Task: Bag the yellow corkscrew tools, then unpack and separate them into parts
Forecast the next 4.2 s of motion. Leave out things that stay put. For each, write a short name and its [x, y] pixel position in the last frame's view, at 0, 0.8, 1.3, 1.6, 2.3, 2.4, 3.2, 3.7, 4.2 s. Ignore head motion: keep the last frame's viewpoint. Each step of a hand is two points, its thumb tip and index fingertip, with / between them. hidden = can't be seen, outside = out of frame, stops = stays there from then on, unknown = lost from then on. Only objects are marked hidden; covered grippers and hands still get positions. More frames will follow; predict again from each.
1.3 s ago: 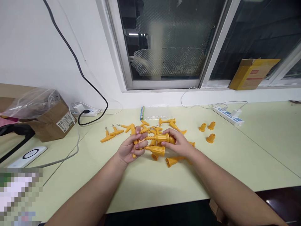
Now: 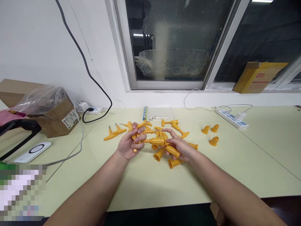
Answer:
bunch of yellow T-handle corkscrews: [135, 136] [137, 138] [136, 138] [136, 138] [135, 132] [138, 139] [118, 149] [114, 148] [114, 148]
yellow ribbed plastic sleeve: [173, 151] hidden hidden hidden [192, 131] [193, 130] [194, 130] [177, 141] [195, 126]
yellow ribbed plastic sleeve: [158, 141] [161, 144] [161, 143] [161, 143] [194, 118] [195, 118] [193, 121] [167, 139] [154, 138]
left hand: [138, 131]/[134, 130] [142, 137]/[136, 135] [141, 135]/[135, 133] [139, 134]/[135, 133] [140, 135]/[141, 132] [140, 142]/[143, 140] [122, 153]/[126, 141] [170, 140]/[168, 136] [159, 138]/[153, 136]
right hand: [166, 139]/[162, 132] [161, 146]/[161, 145] [161, 148]/[161, 143] [161, 148]/[163, 146] [196, 117]/[192, 122] [197, 117]/[193, 121] [192, 119]/[195, 121] [171, 144]/[167, 140] [191, 128]/[193, 126]

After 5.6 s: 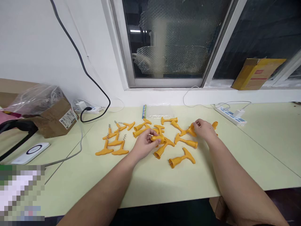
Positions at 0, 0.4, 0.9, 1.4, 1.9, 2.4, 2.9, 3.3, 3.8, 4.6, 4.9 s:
yellow T-handle corkscrew: [184, 141] [184, 141] [184, 141] [184, 141] [184, 141] [184, 141] [184, 140] [181, 137] [183, 140] [173, 146] [151, 127]
yellow ribbed plastic sleeve: [157, 138] [157, 138] [158, 137] [164, 144] [175, 138] [200, 132] stops
yellow ribbed plastic sleeve: [159, 153] [159, 153] [159, 153] [159, 153] [159, 153] [159, 153] [163, 154] [166, 157] stops
yellow ribbed plastic sleeve: [192, 144] [192, 144] [192, 144] [192, 144] [192, 144] [192, 144] [192, 145] [192, 146] [192, 148] [185, 151] [161, 119]
left hand: [161, 140]/[156, 137] [161, 140]/[157, 137] [161, 141]/[156, 135] [165, 149]/[164, 136] [166, 146]/[162, 131] [156, 141]/[157, 139] [164, 146]/[169, 139] [156, 141]/[160, 138] [158, 142]/[161, 136] [165, 148]/[172, 144] [153, 130]/[150, 128]
right hand: [193, 124]/[195, 126] [189, 139]/[192, 134] [196, 135]/[195, 131] [165, 154]/[160, 145] [177, 140]/[178, 136] [201, 129]/[204, 128] [182, 130]/[181, 129] [178, 140]/[177, 137] [182, 142]/[179, 138] [172, 137]/[169, 140] [171, 149]/[167, 146]

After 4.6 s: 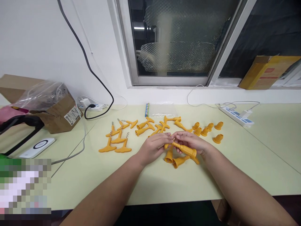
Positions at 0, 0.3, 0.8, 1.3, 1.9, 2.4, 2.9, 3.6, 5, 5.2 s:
yellow T-handle corkscrew: [178, 146] [155, 126] [156, 128] [160, 130] [162, 131] [163, 130] [151, 127] [153, 127] stops
yellow T-handle corkscrew: [169, 152] [171, 147] [179, 134] [177, 137] [168, 143] [168, 142] [155, 132] [159, 133] [158, 134] [158, 136]
yellow T-handle corkscrew: [186, 158] [186, 158] [186, 158] [186, 158] [186, 158] [186, 158] [188, 158] [171, 144] [159, 144] [158, 145]
yellow ribbed plastic sleeve: [178, 162] [178, 162] [178, 162] [178, 162] [178, 162] [178, 162] [180, 163] [184, 136] [174, 137] [173, 140]
yellow ribbed plastic sleeve: [169, 156] [169, 155] [188, 130] [186, 131] [181, 140] [180, 138] [164, 126] [169, 125] [169, 127] [170, 131]
yellow ribbed plastic sleeve: [189, 151] [164, 118] [160, 118] [168, 122] [172, 126] [174, 126] [157, 120] [162, 118] [162, 116] [164, 119]
left hand: [169, 147]/[176, 144] [156, 128]/[153, 127] [153, 127]/[154, 125] [157, 128]/[160, 128] [159, 130]/[162, 131] [158, 131]/[161, 132] [148, 124]/[148, 126] [152, 126]/[153, 128] [151, 128]/[150, 128] [153, 132]/[152, 132]
right hand: [176, 137]/[172, 139] [174, 148]/[170, 145] [179, 136]/[180, 133] [183, 135]/[178, 134] [175, 149]/[170, 142] [171, 143]/[174, 140] [189, 169]/[181, 157] [180, 141]/[178, 136] [174, 138]/[175, 134] [174, 135]/[173, 135]

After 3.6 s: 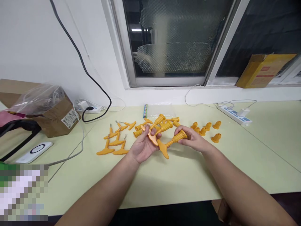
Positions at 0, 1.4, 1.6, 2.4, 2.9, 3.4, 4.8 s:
yellow T-handle corkscrew: [156, 134] [154, 136] [154, 138] [153, 137] stops
yellow T-handle corkscrew: [168, 145] [155, 145] [154, 147] [152, 147] stops
yellow ribbed plastic sleeve: [180, 136] [169, 138] [168, 141] [167, 140] [167, 144] [166, 144] [180, 132]
yellow ribbed plastic sleeve: [166, 126] [167, 128] [167, 132] [166, 132] [168, 135] stops
yellow ribbed plastic sleeve: [159, 119] [159, 117] [162, 120] [160, 121] [163, 124] stops
left hand: [149, 128]/[150, 130] [148, 129]/[147, 130] [149, 133]/[148, 134] [149, 131]/[146, 135] [153, 134]/[149, 137] [150, 132]/[148, 136] [150, 133]/[148, 135]
right hand: [178, 141]/[176, 136] [171, 139]/[172, 135] [171, 136]/[170, 135] [171, 143]/[165, 138] [170, 140]/[168, 144] [170, 143]/[167, 143] [181, 134]/[180, 128]

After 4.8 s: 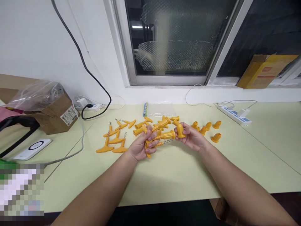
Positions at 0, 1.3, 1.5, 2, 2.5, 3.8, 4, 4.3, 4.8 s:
yellow ribbed plastic sleeve: [180, 131] [182, 139] [184, 139] [187, 138] [189, 138] [193, 134] [193, 134] [193, 134] hidden
yellow ribbed plastic sleeve: [168, 135] [170, 137] [170, 138] [176, 137] [184, 135] [202, 164] [204, 157] [208, 144] hidden
left hand: [150, 131]/[148, 134] [154, 132]/[150, 136] [154, 132]/[150, 136] [154, 132]/[150, 135] [154, 132]/[150, 135] [155, 133]/[150, 136] stops
right hand: [182, 133]/[181, 128] [172, 141]/[171, 136] [173, 138]/[169, 136] [176, 142]/[171, 138] [182, 142]/[183, 139] [200, 166]/[196, 159] [204, 161]/[199, 157] [204, 147]/[205, 142] [188, 135]/[190, 128]

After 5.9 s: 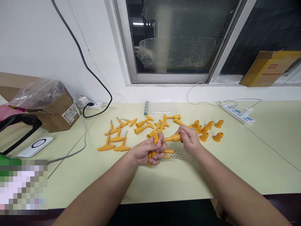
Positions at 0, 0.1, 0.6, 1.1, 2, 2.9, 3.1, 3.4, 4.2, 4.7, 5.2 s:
yellow T-handle corkscrew: [159, 139] [158, 139] [159, 140] [157, 141] [158, 143] [157, 136] [157, 137] [157, 139] [157, 136] [148, 131] [129, 123]
yellow T-handle corkscrew: [158, 151] [157, 150] [158, 150] [156, 152] [154, 153] [154, 147] [154, 148] [153, 149] [155, 148] [148, 139] [123, 124]
yellow T-handle corkscrew: [153, 158] [152, 157] [152, 155] [150, 157] [148, 156] [149, 153] [149, 154] [148, 154] [150, 154] [144, 146] [119, 128]
yellow ribbed plastic sleeve: [176, 137] [174, 138] [176, 138] [175, 138] [175, 147] [175, 136] [176, 137] [175, 141] [177, 136] [183, 130] [189, 130]
left hand: [161, 144]/[157, 145] [161, 145]/[157, 144] [164, 152]/[158, 147] [158, 152]/[155, 146] [160, 151]/[156, 148] [156, 135]/[156, 138] [158, 136]/[157, 139] [163, 145]/[157, 144] [159, 143]/[154, 140] [155, 136]/[149, 134] [130, 126]/[133, 123]
right hand: [178, 130]/[179, 138] [175, 132]/[179, 138] [173, 132]/[179, 137] [175, 136]/[177, 138] [173, 148]/[174, 153] [173, 141]/[168, 134] [173, 140]/[171, 136] [173, 136]/[173, 139] [175, 140]/[178, 138] [181, 131]/[186, 131] [188, 133]/[187, 130]

